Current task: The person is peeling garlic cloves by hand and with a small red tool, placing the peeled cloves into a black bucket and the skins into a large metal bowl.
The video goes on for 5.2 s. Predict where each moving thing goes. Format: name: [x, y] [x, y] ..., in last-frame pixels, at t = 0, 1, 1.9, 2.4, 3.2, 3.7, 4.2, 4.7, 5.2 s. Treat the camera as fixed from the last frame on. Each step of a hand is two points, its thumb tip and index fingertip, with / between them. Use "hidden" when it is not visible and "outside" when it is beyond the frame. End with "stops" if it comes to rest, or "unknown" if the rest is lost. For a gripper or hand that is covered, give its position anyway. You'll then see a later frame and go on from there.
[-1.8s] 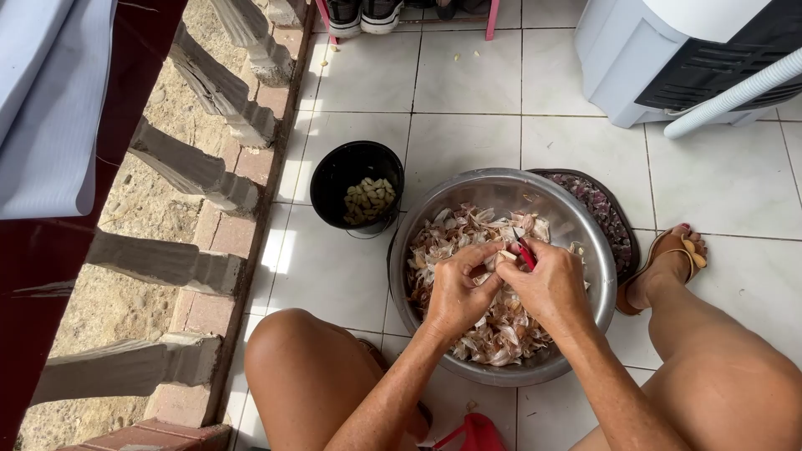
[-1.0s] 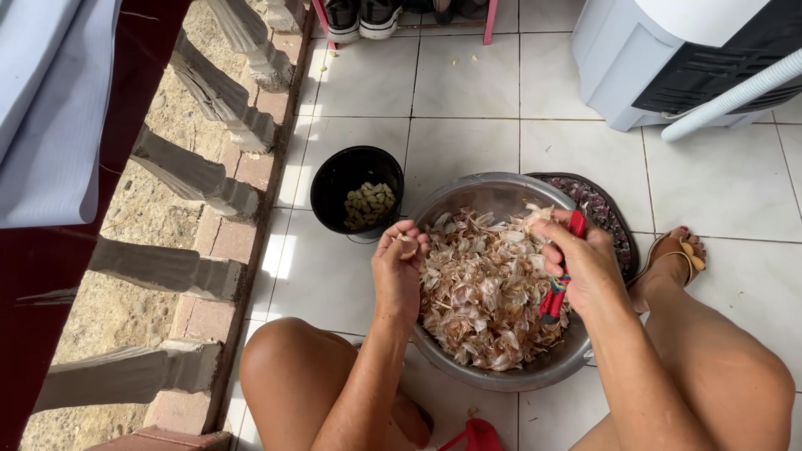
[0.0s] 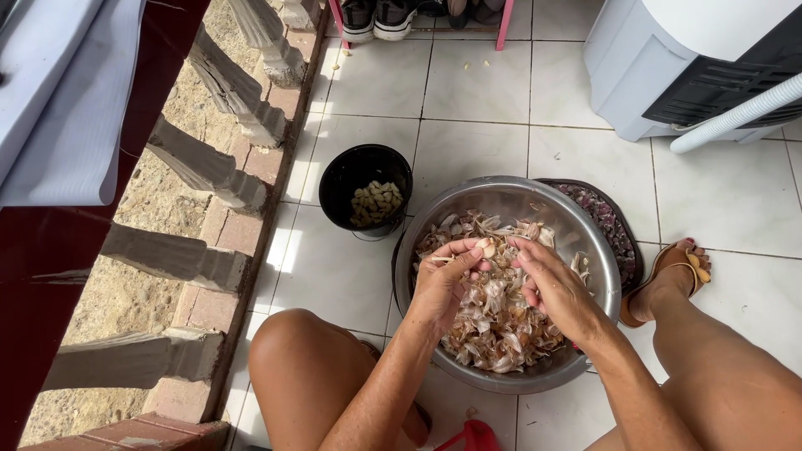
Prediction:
small red cutter: hidden hidden hidden [530, 307] [546, 283] [550, 283] [554, 260] [541, 275] [578, 270]
garlic bulb piece with stalk: [444, 259] [450, 266] [448, 261] [443, 266] [448, 273] [452, 277] [470, 274] [453, 270] hidden
garlic clove: [486, 248] [491, 253] [487, 252] [496, 244] [496, 256] [505, 258] [516, 283] [509, 261] [502, 263]
left hand: [485, 249]/[483, 241] [492, 253]/[489, 243] [483, 253]/[486, 243] [479, 247]/[478, 239] [491, 256]/[492, 244] [501, 260]/[500, 251] [515, 286]/[514, 266] [500, 270]/[496, 246] [501, 289]/[504, 265]
right hand: [526, 255]/[512, 245] [505, 260]/[496, 248] [502, 265]/[495, 249] [520, 249]/[510, 245] [505, 265]/[526, 230] [515, 257]/[512, 251] [533, 244]/[530, 232] [514, 266]/[510, 252] [550, 264]/[546, 243]

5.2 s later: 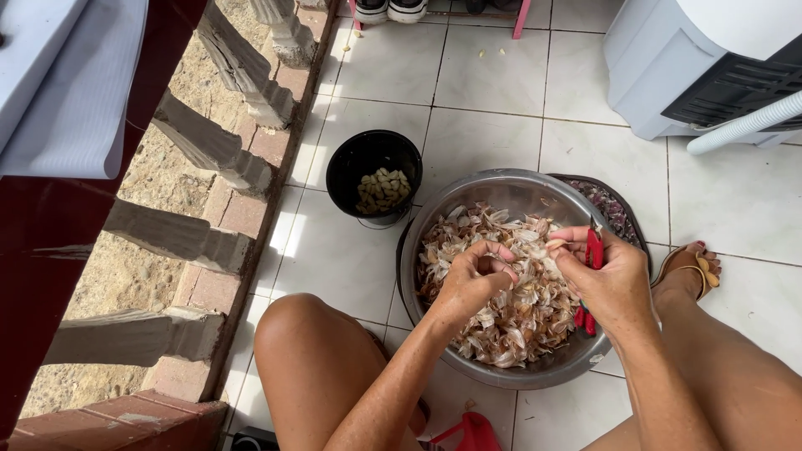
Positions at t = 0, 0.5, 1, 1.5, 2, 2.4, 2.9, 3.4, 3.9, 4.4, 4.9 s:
small red cutter: [591, 269] [563, 269] [530, 279] [553, 265] [554, 253] [560, 269] [558, 291] [577, 252] [565, 262] [557, 268] [555, 279]
garlic bulb piece with stalk: hidden hidden hidden hidden [460, 264] [468, 268] [432, 230] [403, 199] [379, 173] [523, 254] [501, 271]
garlic clove: [512, 259] [505, 260] [505, 264] [506, 257] [509, 257] [520, 262] [516, 264] [472, 240] hidden hidden hidden
left hand: [510, 286]/[514, 260] [505, 259]/[504, 256] [505, 257]/[500, 257] [503, 256]/[502, 252] [509, 262]/[508, 256] [516, 265]/[518, 251] [509, 263]/[516, 257] [469, 243]/[479, 232] [381, 141]/[388, 150] [523, 283]/[529, 245] [527, 278]/[528, 251]
right hand: [562, 261]/[559, 240] [527, 264]/[530, 250] [518, 272]/[515, 256] [526, 258]/[528, 247] [551, 248]/[549, 239] [533, 266]/[531, 267] [525, 266]/[524, 261] [554, 254]/[554, 267] [554, 264]/[543, 252] [521, 270]/[530, 267] [517, 272]/[520, 272]

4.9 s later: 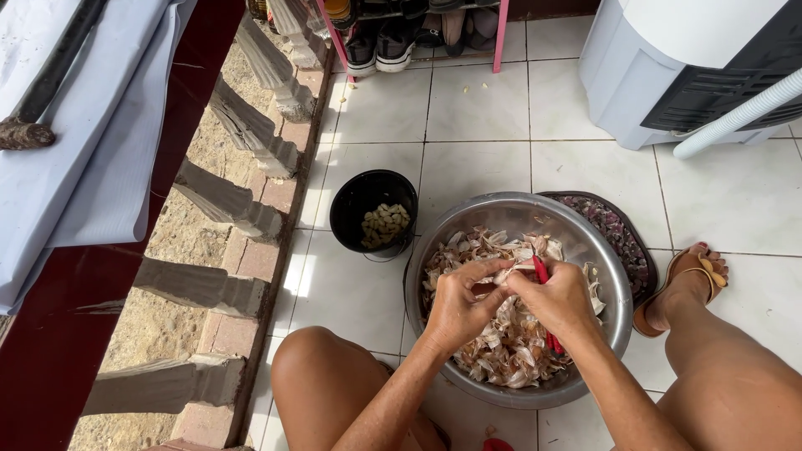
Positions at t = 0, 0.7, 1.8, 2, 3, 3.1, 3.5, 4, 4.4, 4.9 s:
small red cutter: [545, 288] [533, 306] [519, 277] [520, 278] [543, 324] [551, 311] [548, 317] [543, 325] [548, 322] [555, 318]
garlic bulb piece with stalk: [491, 284] [479, 265] [464, 271] stops
garlic clove: [506, 276] [507, 268] [494, 258] [494, 259] [494, 268] [495, 271] [485, 258] stops
left hand: [513, 289]/[511, 263] [490, 259]/[491, 254] [499, 264]/[492, 250] [498, 265]/[491, 250] [494, 266]/[492, 260] [496, 278]/[490, 261] [488, 266]/[481, 242] [493, 262]/[485, 245] [503, 277]/[482, 243] [489, 264]/[486, 250]
right hand: [509, 285]/[512, 284] [513, 263]/[507, 268] [508, 278]/[503, 246] [504, 277]/[500, 247] [506, 278]/[491, 267] [521, 259]/[511, 244] [498, 282]/[494, 260] [510, 272]/[495, 262] [509, 274]/[501, 256] [523, 261]/[513, 248]

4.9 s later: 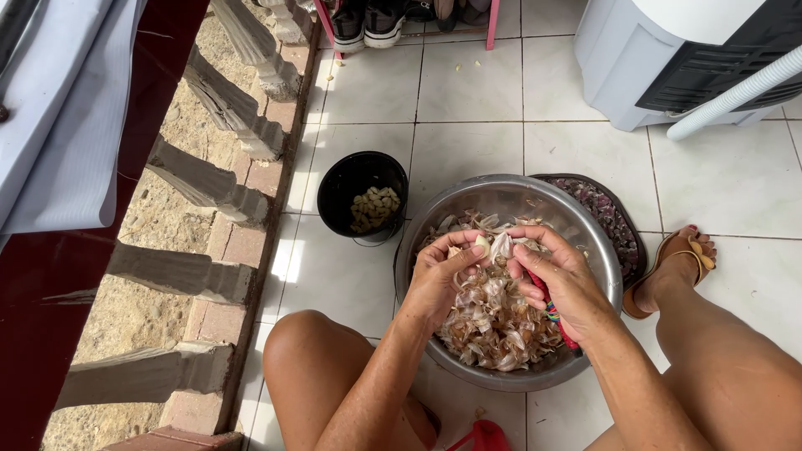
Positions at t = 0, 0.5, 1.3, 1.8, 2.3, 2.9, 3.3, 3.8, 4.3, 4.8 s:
small red cutter: [549, 304] [538, 286] [524, 260] [568, 271] [540, 298] [508, 267] [504, 266] [521, 287] [539, 309] [567, 344]
garlic bulb piece with stalk: [454, 253] [399, 240] [490, 256] [437, 219] hidden hidden hidden hidden hidden hidden
garlic clove: [481, 246] [412, 189] hidden hidden hidden hidden hidden hidden hidden hidden
garlic clove: hidden hidden [499, 262] [559, 223] [484, 240] [485, 247] [485, 249] [489, 248] [493, 255] [481, 240]
left hand: [482, 250]/[479, 235] [384, 212]/[393, 206] [498, 266]/[491, 247] [432, 225]/[428, 217] [492, 249]/[486, 230] [484, 254]/[486, 233] [483, 253]/[484, 236] [485, 257]/[488, 240] [489, 257]/[492, 249] [483, 251]/[482, 233]
right hand: [517, 247]/[507, 233] [522, 252]/[522, 233] [505, 264]/[507, 260] [560, 228]/[554, 219] [521, 241]/[507, 239] [495, 265]/[492, 237] [492, 268]/[490, 241] [494, 259]/[491, 247] [506, 258]/[492, 249] [501, 265]/[496, 242]

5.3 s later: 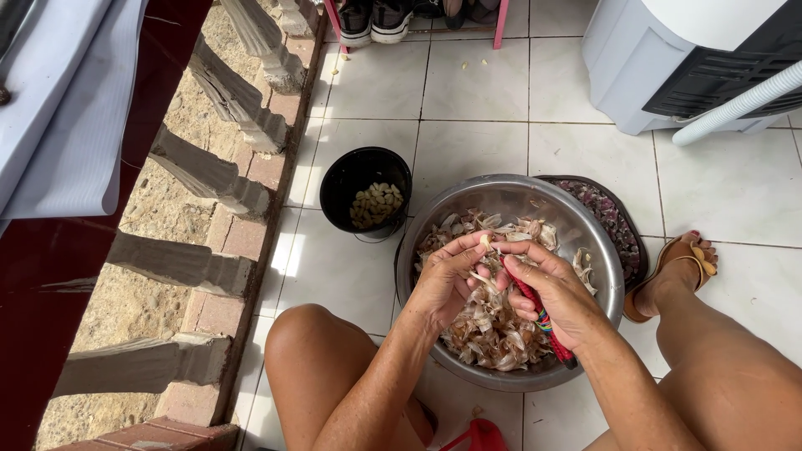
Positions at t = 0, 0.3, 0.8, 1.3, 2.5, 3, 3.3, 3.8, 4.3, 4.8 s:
small red cutter: [541, 313] [566, 317] [554, 308] hidden [565, 282] [553, 294] [550, 290] [551, 257] [537, 260] [541, 291]
garlic bulb piece with stalk: [477, 276] [473, 270] [465, 260] [465, 257] [469, 263] [471, 267] [465, 264] [451, 232] [498, 244] hidden
garlic clove: [485, 241] [489, 241] [498, 249] [494, 253] [502, 259] [506, 258] [499, 254] hidden hidden hidden
garlic clove: hidden hidden hidden hidden hidden hidden hidden [440, 241] [505, 254] [509, 255]
left hand: [486, 248]/[490, 235] [489, 247]/[487, 237] [497, 254]/[500, 245] [498, 262]/[495, 247] [509, 276]/[498, 254] [512, 272]/[504, 253] [502, 264]/[498, 243] [411, 207]/[442, 209] [511, 271]/[504, 245] [500, 263]/[506, 254]
right hand: [508, 258]/[492, 247] [529, 249]/[516, 235] [520, 254]/[505, 242] [520, 256]/[509, 241] [534, 247]/[533, 247] [516, 256]/[516, 258] [515, 254]/[515, 257] [537, 263]/[526, 258] [511, 258]/[512, 262] [514, 259]/[509, 253]

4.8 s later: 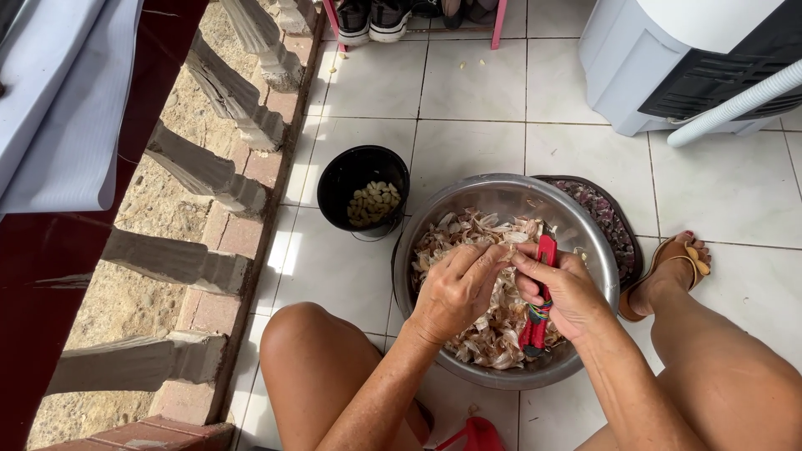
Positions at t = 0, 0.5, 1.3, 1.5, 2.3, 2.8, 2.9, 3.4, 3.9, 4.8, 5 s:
small red cutter: [540, 291] [559, 278] [546, 283] hidden hidden hidden [559, 323] [563, 304] hidden hidden [533, 309]
garlic clove: [509, 254] [502, 252] [489, 247] [490, 247] [495, 251] [497, 254] [499, 260] [494, 256] [479, 240] stops
left hand: [500, 262]/[506, 253] [526, 288]/[531, 278] [498, 257]/[491, 249] [492, 254]/[486, 247] [495, 254]/[492, 246] [498, 266]/[498, 257] [498, 263]/[502, 254] [492, 264]/[493, 250] [481, 247]/[478, 236] [486, 249]/[481, 240] [484, 248]/[483, 240]
right hand: [514, 259]/[509, 252] [556, 219]/[550, 228] [536, 241]/[521, 232] [503, 270]/[498, 239] [507, 259]/[502, 250] [513, 264]/[504, 252] [518, 265]/[505, 252] [533, 248]/[522, 235] [507, 262]/[503, 237] [500, 263]/[491, 247] [510, 254]/[493, 248]

